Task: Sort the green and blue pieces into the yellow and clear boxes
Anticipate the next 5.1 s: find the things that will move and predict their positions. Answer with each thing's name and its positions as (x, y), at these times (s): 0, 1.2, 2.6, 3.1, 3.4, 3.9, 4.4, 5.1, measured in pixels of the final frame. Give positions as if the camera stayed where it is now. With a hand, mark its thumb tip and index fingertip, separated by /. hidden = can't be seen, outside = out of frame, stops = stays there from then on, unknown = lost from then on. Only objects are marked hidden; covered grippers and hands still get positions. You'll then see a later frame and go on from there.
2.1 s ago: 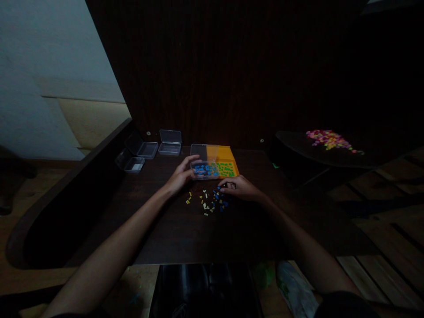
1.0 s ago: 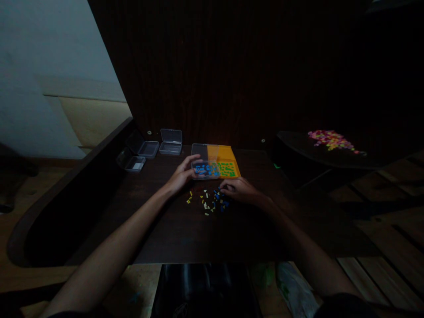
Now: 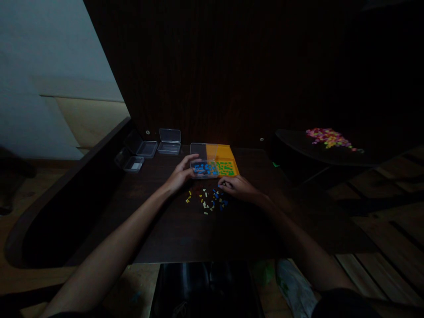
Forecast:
right hand: (220, 187)/(218, 186) (218, 175)/(219, 176) (221, 171)/(217, 172) (222, 191)/(221, 192) (223, 195)/(221, 196) (222, 194)/(224, 193) (218, 166)/(216, 167) (219, 165)/(216, 167)

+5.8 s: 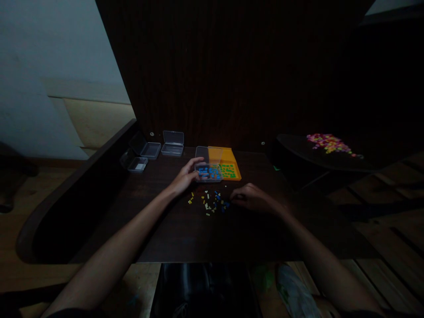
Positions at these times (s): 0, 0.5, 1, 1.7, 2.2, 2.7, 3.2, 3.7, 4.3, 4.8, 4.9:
right hand: (235, 201)/(231, 202) (235, 203)/(233, 200) (234, 202)/(233, 202) (223, 173)/(219, 174) (219, 172)/(217, 173) (223, 171)/(215, 172) (223, 183)/(220, 184) (220, 198)/(219, 197) (218, 196)/(218, 197) (215, 199)/(217, 199) (216, 200)/(217, 199)

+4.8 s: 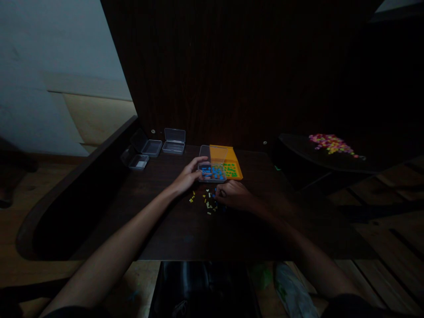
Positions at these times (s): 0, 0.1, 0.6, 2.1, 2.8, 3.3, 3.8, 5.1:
right hand: (216, 198)/(218, 198) (217, 199)/(219, 198) (225, 176)/(226, 177) (219, 177)/(217, 176) (220, 175)/(216, 178) (230, 193)/(228, 192) (230, 207)/(225, 202) (234, 202)/(232, 202)

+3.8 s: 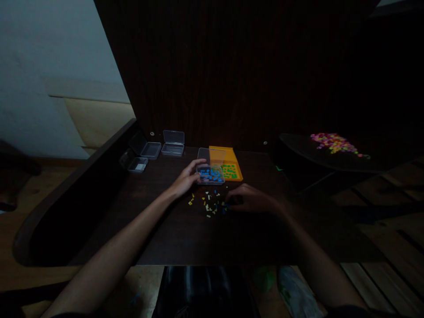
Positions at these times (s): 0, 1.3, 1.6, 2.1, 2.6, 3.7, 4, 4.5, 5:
right hand: (230, 209)/(225, 204) (234, 204)/(232, 203) (236, 204)/(234, 205) (232, 205)/(230, 204) (231, 198)/(230, 197) (220, 182)/(217, 183) (221, 179)/(217, 180) (228, 180)/(220, 185) (226, 215)/(221, 211)

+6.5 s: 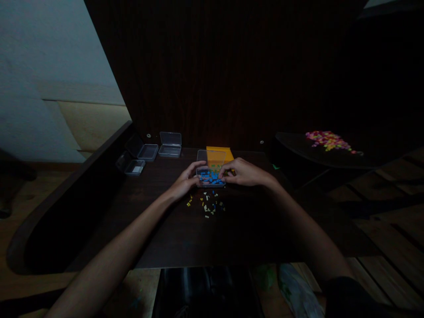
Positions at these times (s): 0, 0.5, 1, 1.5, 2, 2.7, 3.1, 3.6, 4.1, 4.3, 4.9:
right hand: (223, 180)/(219, 181) (221, 182)/(215, 184) (221, 183)/(215, 184) (227, 184)/(219, 185) (229, 184)/(218, 184) (231, 185)/(224, 186) (227, 205)/(223, 209) (229, 209)/(226, 209) (229, 220)/(226, 214) (228, 218)/(224, 210) (229, 219)/(222, 210)

